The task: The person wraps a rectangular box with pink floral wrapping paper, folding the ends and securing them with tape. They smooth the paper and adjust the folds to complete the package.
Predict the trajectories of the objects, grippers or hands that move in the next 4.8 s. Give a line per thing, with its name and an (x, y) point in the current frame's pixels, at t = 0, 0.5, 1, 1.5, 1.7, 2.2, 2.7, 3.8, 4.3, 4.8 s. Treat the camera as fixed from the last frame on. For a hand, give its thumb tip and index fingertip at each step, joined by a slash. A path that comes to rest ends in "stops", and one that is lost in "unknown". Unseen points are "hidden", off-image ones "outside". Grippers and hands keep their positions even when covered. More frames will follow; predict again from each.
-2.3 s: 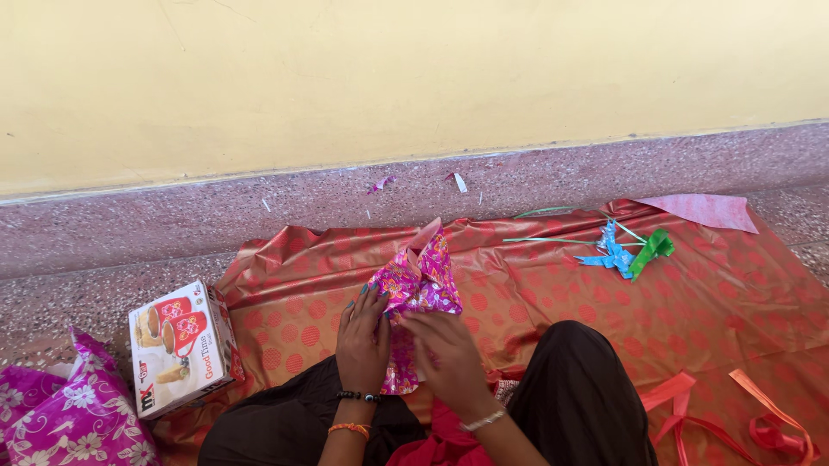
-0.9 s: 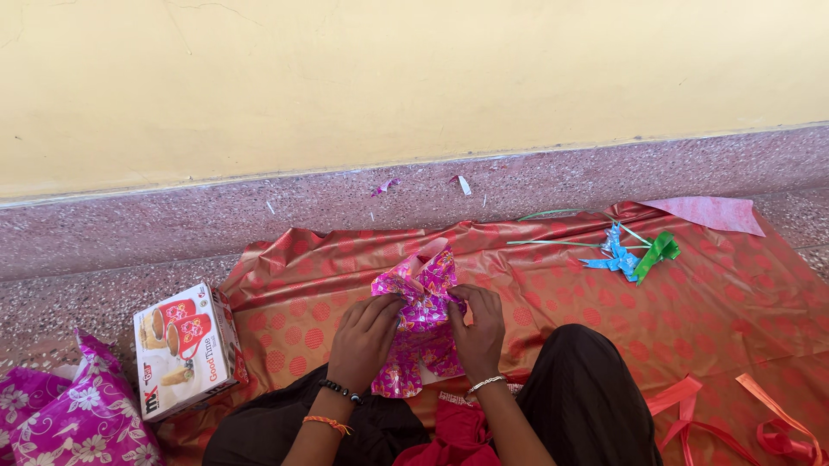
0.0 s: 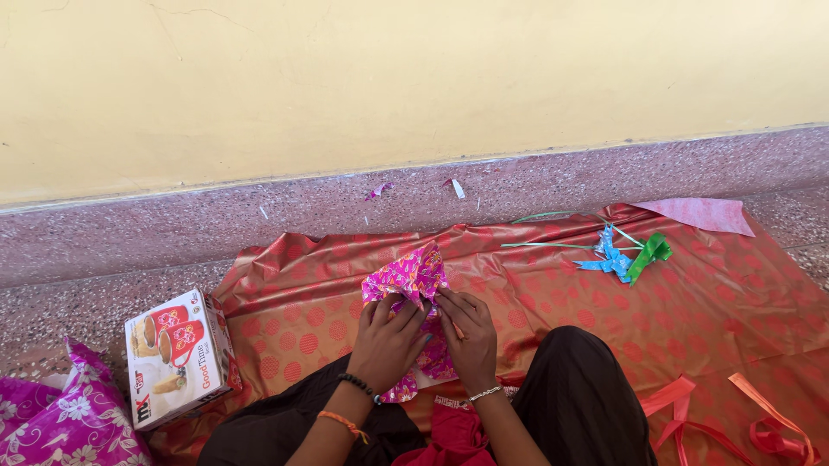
box wrapped in pink floral paper: (412, 317) (407, 323) (402, 320) (394, 323) (403, 326) (403, 323) (407, 323) (413, 330) stops
left hand: (425, 338)/(425, 304) (381, 299)/(368, 279) (378, 285)/(378, 260) (371, 291)/(377, 267) (370, 292)/(378, 267) (365, 290)/(385, 271) (367, 299)/(391, 280) (376, 308)/(400, 289) (382, 318)/(408, 291) (382, 326)/(407, 305)
right hand: (440, 313)/(437, 294) (437, 313)/(433, 295) (428, 317)/(426, 291) (422, 319)/(416, 287) (434, 292)/(442, 271) (432, 275)/(421, 259) (438, 286)/(423, 271) (435, 295)/(415, 281) (439, 299)/(415, 285) (454, 317)/(421, 287)

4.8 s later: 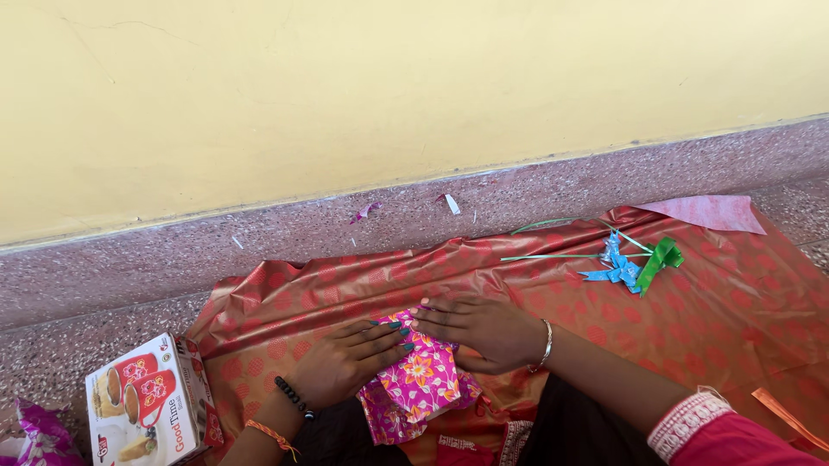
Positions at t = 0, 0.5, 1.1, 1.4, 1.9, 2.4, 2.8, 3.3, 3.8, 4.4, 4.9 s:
box wrapped in pink floral paper: (416, 374) (413, 372) (418, 367) (420, 367) (420, 370) (419, 372) (407, 350) (407, 358) (407, 363) (400, 358) (406, 356)
left hand: (380, 369)/(407, 345) (382, 385)/(356, 325) (381, 374)/(391, 348) (383, 377)/(396, 330) (386, 376)/(405, 346) (383, 383)/(414, 362) (373, 341)/(392, 317) (362, 307)/(380, 287) (372, 315)/(377, 312) (378, 310)/(377, 305) (379, 310)/(377, 296)
right hand: (459, 354)/(422, 323) (453, 363)/(420, 327) (443, 349)/(418, 325) (444, 348)/(419, 326) (444, 348)/(419, 329) (443, 353)/(419, 335) (430, 315)/(405, 294) (420, 296)/(431, 297) (420, 306)/(426, 281) (393, 349)/(386, 313) (407, 301)/(409, 270)

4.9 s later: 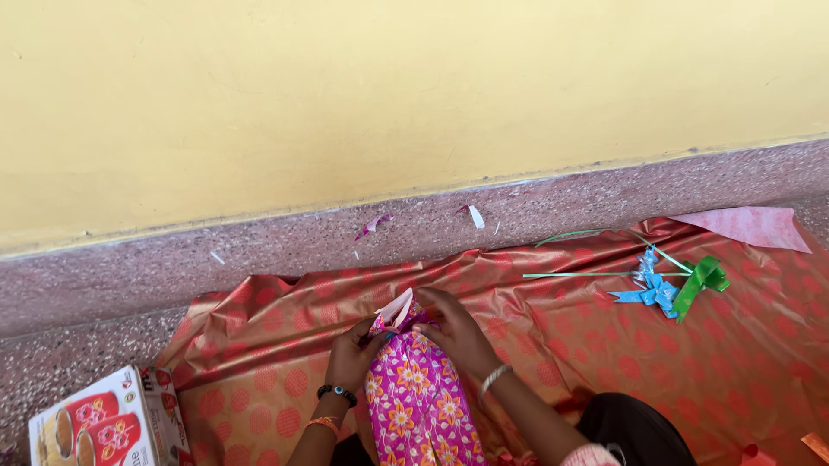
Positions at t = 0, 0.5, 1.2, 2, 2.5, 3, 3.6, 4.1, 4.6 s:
box wrapped in pink floral paper: (417, 391) (411, 380) (410, 376) (413, 376) (417, 391) (421, 396) (423, 403) (421, 413) (422, 431)
left hand: (385, 335)/(383, 317) (382, 312)/(379, 297) (368, 314)/(380, 294) (382, 318)/(376, 294) (375, 344)/(386, 323) (376, 363)/(393, 341) (395, 385)/(389, 345) (425, 403)/(392, 345) (430, 430)/(392, 351)
right hand: (419, 330)/(422, 292) (397, 300)/(402, 292) (410, 295)/(397, 285) (412, 304)/(402, 289) (422, 334)/(420, 327) (430, 344)/(426, 339) (435, 348)/(426, 344) (446, 364)/(421, 345) (410, 383)/(401, 341)

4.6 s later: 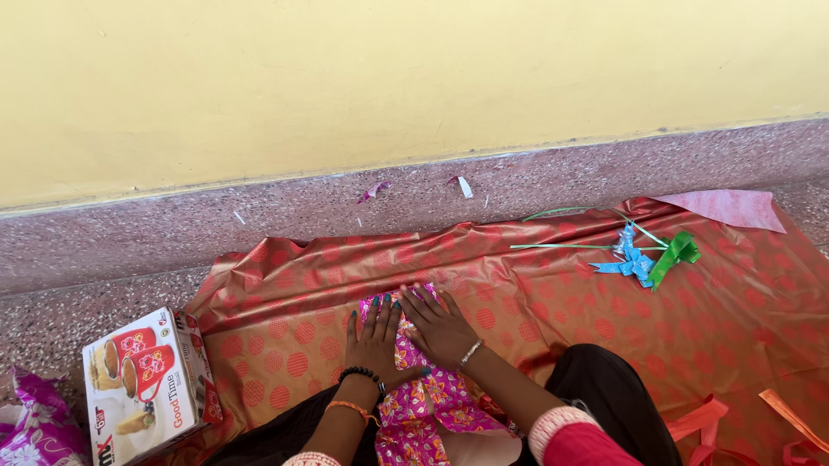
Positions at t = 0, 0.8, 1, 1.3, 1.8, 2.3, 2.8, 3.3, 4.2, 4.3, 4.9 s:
box wrapped in pink floral paper: (417, 373) (416, 368) (416, 367) (417, 367) (417, 366) (412, 355) (411, 316) (411, 328) (403, 324) (403, 324) (410, 317)
left hand: (424, 373)/(394, 304) (412, 347)/(394, 302) (411, 348)/(393, 302) (414, 357)/(393, 302) (413, 352)/(394, 301) (374, 307)/(361, 319) (390, 328)/(353, 262) (408, 340)/(368, 271) (412, 326)/(388, 266) (408, 326)/(391, 269) (406, 319)/(392, 261)
right hand: (408, 331)/(401, 295) (436, 359)/(423, 326) (441, 371)/(422, 351) (447, 355)/(429, 336) (410, 291)/(415, 277) (406, 294)/(413, 286) (435, 320)/(445, 243) (426, 337)/(431, 264) (408, 351)/(403, 272) (408, 350)/(404, 271) (416, 319)/(417, 251)

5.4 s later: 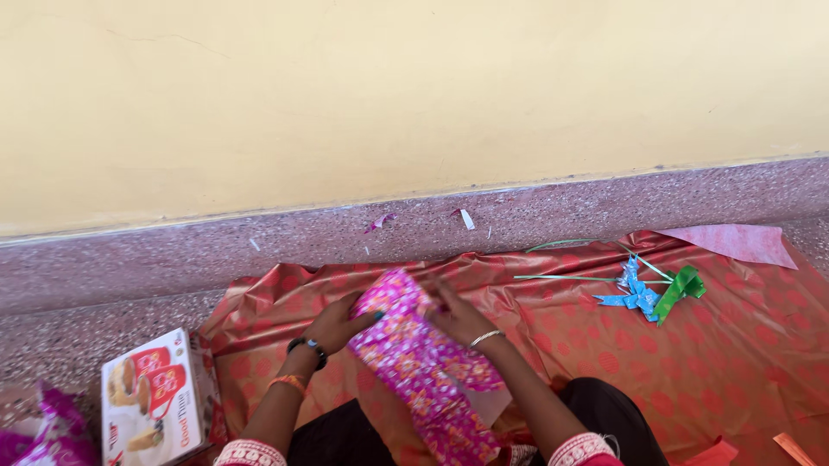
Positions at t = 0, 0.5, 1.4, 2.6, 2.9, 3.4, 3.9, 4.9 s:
box wrapped in pink floral paper: (417, 359) (403, 374) (401, 370) (391, 373) (387, 371) (387, 375) (390, 374) (408, 384)
tape strip with purple paper scrap: (378, 223) (378, 223) (378, 223) (343, 305) (343, 311) stops
left hand: (380, 317)/(371, 296) (344, 334)/(341, 323) (362, 359)/(343, 323) (359, 359)/(340, 325) (360, 358)/(338, 324) (360, 357)/(339, 323) (360, 360)/(339, 324) (359, 363)/(333, 329)
right hand: (420, 312)/(428, 268) (407, 349)/(411, 321) (419, 282)/(412, 268) (374, 306)/(372, 303) (363, 315)/(367, 312) (357, 324)/(356, 318) (358, 333)/(345, 319) (436, 359)/(424, 332)

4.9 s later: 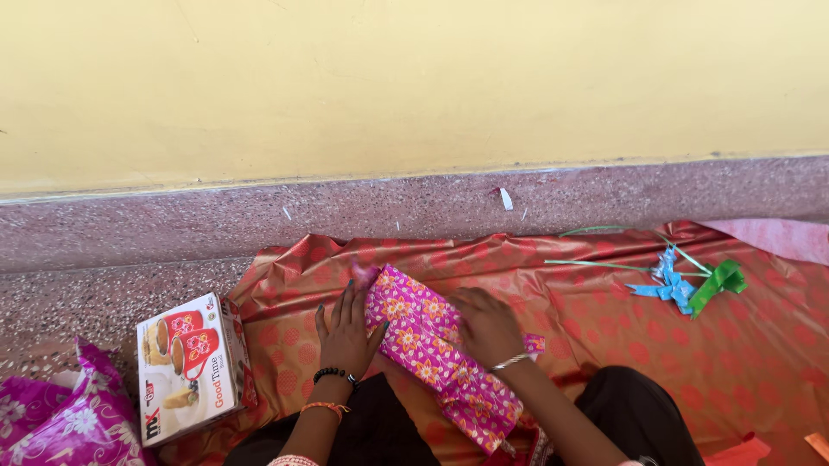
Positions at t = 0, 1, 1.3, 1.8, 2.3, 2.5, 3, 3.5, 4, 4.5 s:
box wrapped in pink floral paper: (434, 347) (429, 343) (425, 342) (427, 345) (430, 348) (427, 346) (432, 336) (439, 342) (476, 316) (476, 324)
left hand: (384, 325)/(359, 290) (395, 325)/(367, 285) (394, 326)/(363, 281) (393, 329)/(371, 283) (392, 332)/(373, 287) (393, 330)/(372, 284) (370, 320)/(340, 291) (364, 325)/(352, 309) (418, 366)/(407, 367) (441, 295)/(435, 290)
right hand: (463, 324)/(452, 297) (387, 296)/(373, 280) (397, 297)/(377, 285) (398, 300)/(382, 289) (396, 300)/(387, 294) (414, 312)/(399, 299) (512, 379)/(506, 360) (440, 417)/(445, 400) (502, 357)/(513, 345) (522, 346)/(520, 342)

